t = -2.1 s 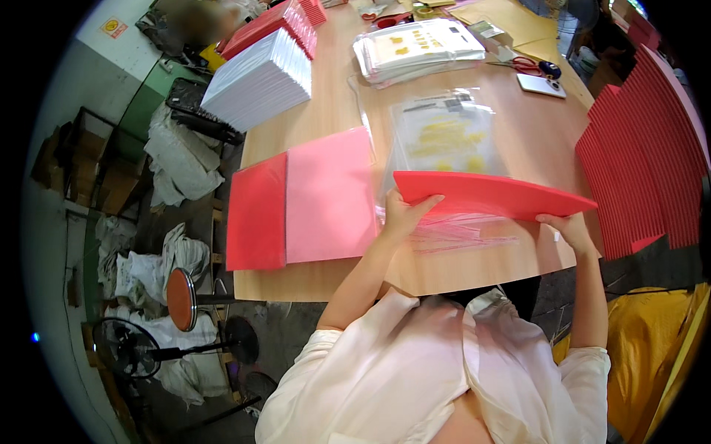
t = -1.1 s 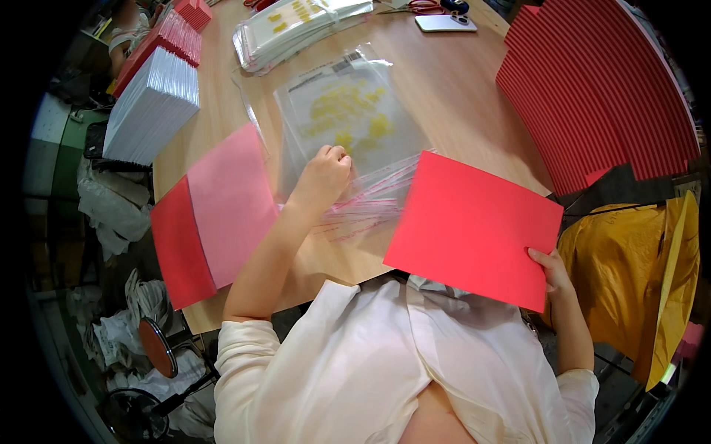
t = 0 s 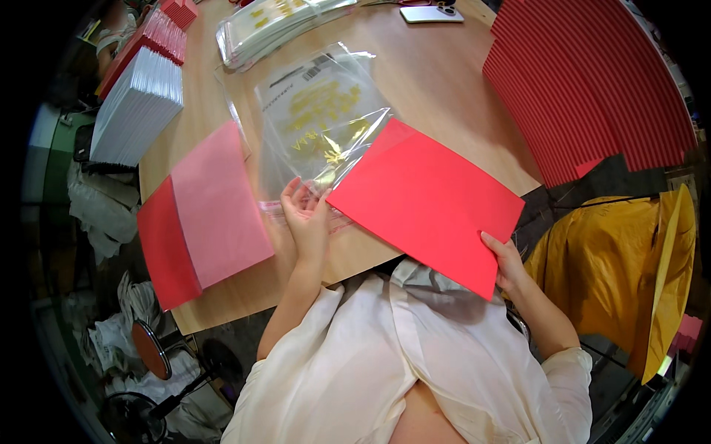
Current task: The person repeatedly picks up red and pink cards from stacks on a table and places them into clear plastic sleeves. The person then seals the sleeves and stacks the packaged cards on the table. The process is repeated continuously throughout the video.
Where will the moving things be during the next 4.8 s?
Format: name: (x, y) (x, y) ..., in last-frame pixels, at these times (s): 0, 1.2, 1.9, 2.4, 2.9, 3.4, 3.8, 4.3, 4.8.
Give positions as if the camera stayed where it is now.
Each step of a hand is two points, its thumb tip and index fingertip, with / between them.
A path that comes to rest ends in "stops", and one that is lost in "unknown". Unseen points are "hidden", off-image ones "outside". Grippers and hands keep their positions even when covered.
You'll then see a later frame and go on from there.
red card stack: (431, 203) (431, 197) (419, 181) (402, 178) (414, 110) (431, 86) (376, 86) (389, 79) (362, 141)
clear plastic sleeve: (328, 133) (329, 132) (341, 142) (351, 147) (372, 102) (410, 125) (360, 90) (382, 81) (356, 150)
left hand: (326, 192)/(297, 177) (319, 194)/(330, 195) (394, 231)/(407, 235) (370, 201)/(375, 196) (364, 192)/(356, 177) (333, 81)/(334, 59) (304, 79)/(300, 62) (278, 27)/(239, 1) (353, 230)/(346, 215)
right hand: (484, 233)/(478, 224) (481, 231)/(481, 218) (469, 208)/(465, 197) (460, 210)/(451, 202) (502, 111)/(484, 107) outside (495, 95)/outside (412, 10)/outside (411, 176)/(409, 172)

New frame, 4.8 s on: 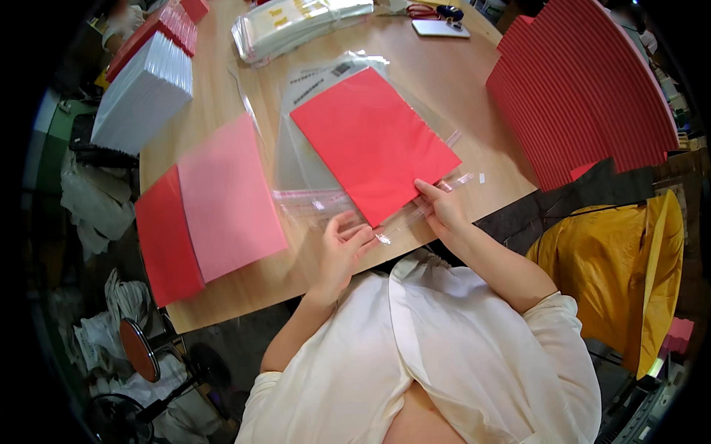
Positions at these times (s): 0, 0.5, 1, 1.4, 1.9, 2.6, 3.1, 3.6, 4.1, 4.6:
red card stack: (375, 142) (370, 146) (370, 150) (370, 150) (368, 154) (369, 155) (365, 153) (361, 148) (364, 146) (215, 178)
clear plastic sleeve: (378, 147) (372, 150) (372, 154) (372, 154) (369, 157) (370, 158) (365, 153) (361, 148) (364, 146) (215, 178)
thin adhesive backing strip: (428, 206) (432, 204) (419, 215) (418, 214) (481, 196) hidden hidden hidden hidden hidden
left hand: (366, 226)/(356, 212) (367, 236)/(346, 211) (353, 231)/(345, 214) (359, 243)/(355, 225) (344, 238)/(339, 237) (338, 236)/(334, 236) (336, 227)/(329, 229) (384, 231)/(367, 191) (335, 171)/(320, 154) (174, 228)/(165, 201)
right hand: (420, 177)/(418, 173) (380, 240)/(378, 231) (380, 244)/(381, 238) (375, 243)/(380, 236) (529, 179)/(527, 176) (470, 203)/(474, 196) (441, 182)/(449, 180) (408, 229)/(405, 178) (406, 226)/(406, 177) (467, 168)/(461, 138)

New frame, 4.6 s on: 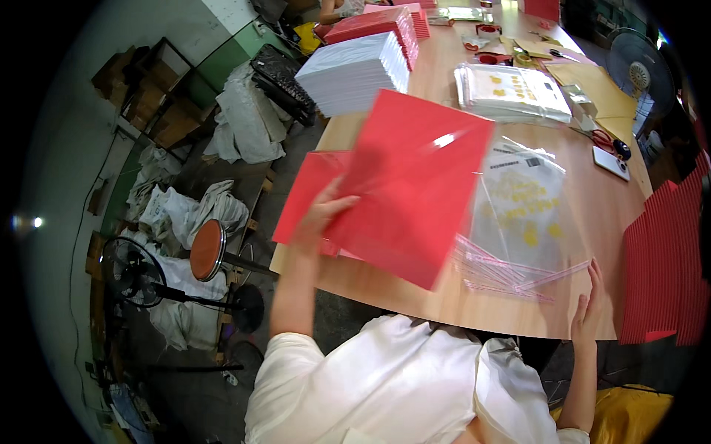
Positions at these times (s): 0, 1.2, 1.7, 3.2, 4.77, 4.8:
red card stack: (409, 186) (326, 198) stops
clear plastic sleeve: (409, 186) (326, 198) stops
left hand: (356, 198)/(357, 173) (477, 224)/(492, 197) unknown

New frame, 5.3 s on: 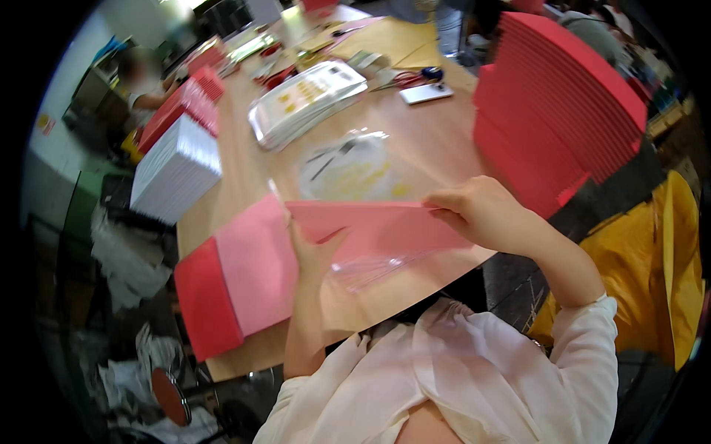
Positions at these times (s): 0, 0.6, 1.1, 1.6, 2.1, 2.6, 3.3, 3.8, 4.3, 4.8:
pink card stack: (383, 225) (393, 224) (458, 221) (493, 263) (470, 275) (471, 282) (460, 253) (460, 254) (461, 251) (463, 248)
clear plastic sleeve: (361, 183) (361, 183) (361, 183) (378, 195) (381, 197) (384, 198) (380, 188) (376, 198) stops
left hand: (345, 229)/(313, 204) (347, 235)/(320, 218) (356, 202)/(347, 189) (394, 244)/(388, 232) (391, 243)/(385, 231) (387, 242)/(385, 237) (376, 255)/(376, 247) (378, 260)/(351, 249) (381, 264)/(364, 254) (368, 257)/(372, 257)
right hand: (439, 213)/(431, 204) (479, 219)/(466, 176) (511, 235)/(507, 221) (538, 283)/(535, 272) (520, 284)/(517, 272) (517, 292)/(514, 279) (506, 275)/(501, 269) (501, 278)/(500, 272) (503, 275)/(502, 267) (505, 274)/(506, 264)

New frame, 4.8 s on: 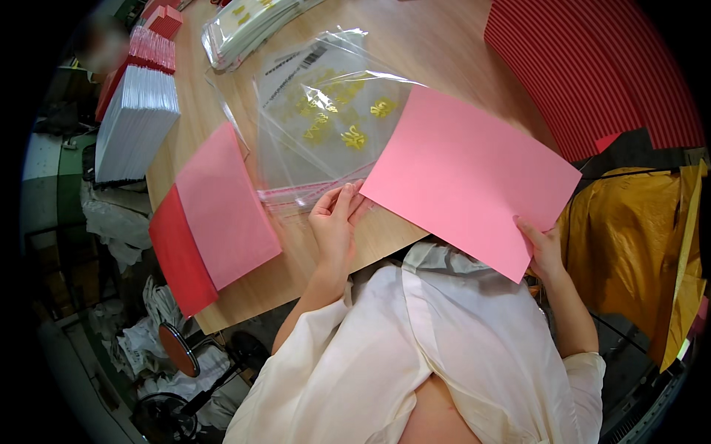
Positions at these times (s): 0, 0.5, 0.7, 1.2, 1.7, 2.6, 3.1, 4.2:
pink card stack: (470, 178) (465, 176) (459, 176) (467, 177) (462, 181) (469, 173) (472, 178) (561, 52)
clear plastic sleeve: (339, 120) (336, 118) (332, 120) (332, 125) (330, 125) (340, 128) (337, 136) (396, 87)
left hand: (346, 186)/(351, 185) (356, 181)/(362, 181) (366, 180)/(369, 178) (367, 177)/(374, 167) (370, 179)/(381, 167) (392, 195)/(398, 185) (394, 195)/(395, 182) (376, 67)/(381, 39)
right hand: (519, 220)/(522, 207) (515, 215)/(514, 204) (512, 214)/(511, 200) (520, 216)/(519, 197) (515, 220)/(514, 202) (523, 220)/(526, 201) (527, 221)/(529, 201) (646, 80)/(640, 70)

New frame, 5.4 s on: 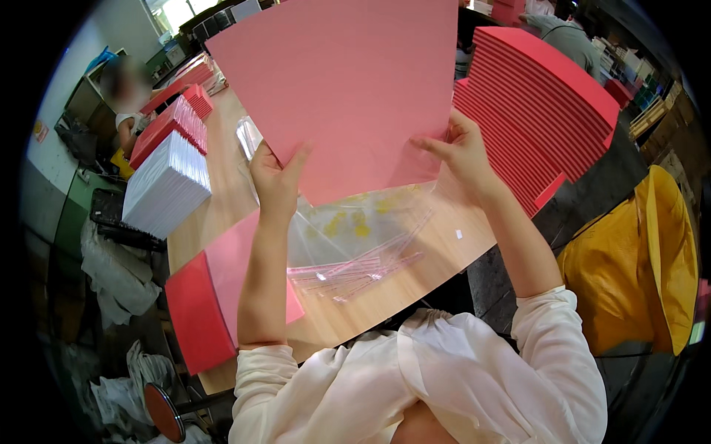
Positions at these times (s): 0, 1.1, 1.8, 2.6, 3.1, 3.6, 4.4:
pink card stack: (350, 94) (390, 171) (368, 231) (363, 233) stops
clear plastic sleeve: (361, 194) (390, 173) (370, 234) (365, 236) (364, 238) (367, 240) (361, 237)
left hand: (306, 140)/(299, 128) (313, 177)/(292, 165) (375, 297)/(360, 276) (361, 302)/(347, 279) (361, 304)/(356, 303) (353, 308)/(347, 307) (347, 300)/(341, 302)
right hand: (413, 140)/(414, 109) (385, 123)/(376, 108) (410, 257)/(409, 262) (381, 304)/(380, 299) (385, 298)/(385, 294) (529, 277)/(528, 274) (432, 249)/(436, 246)

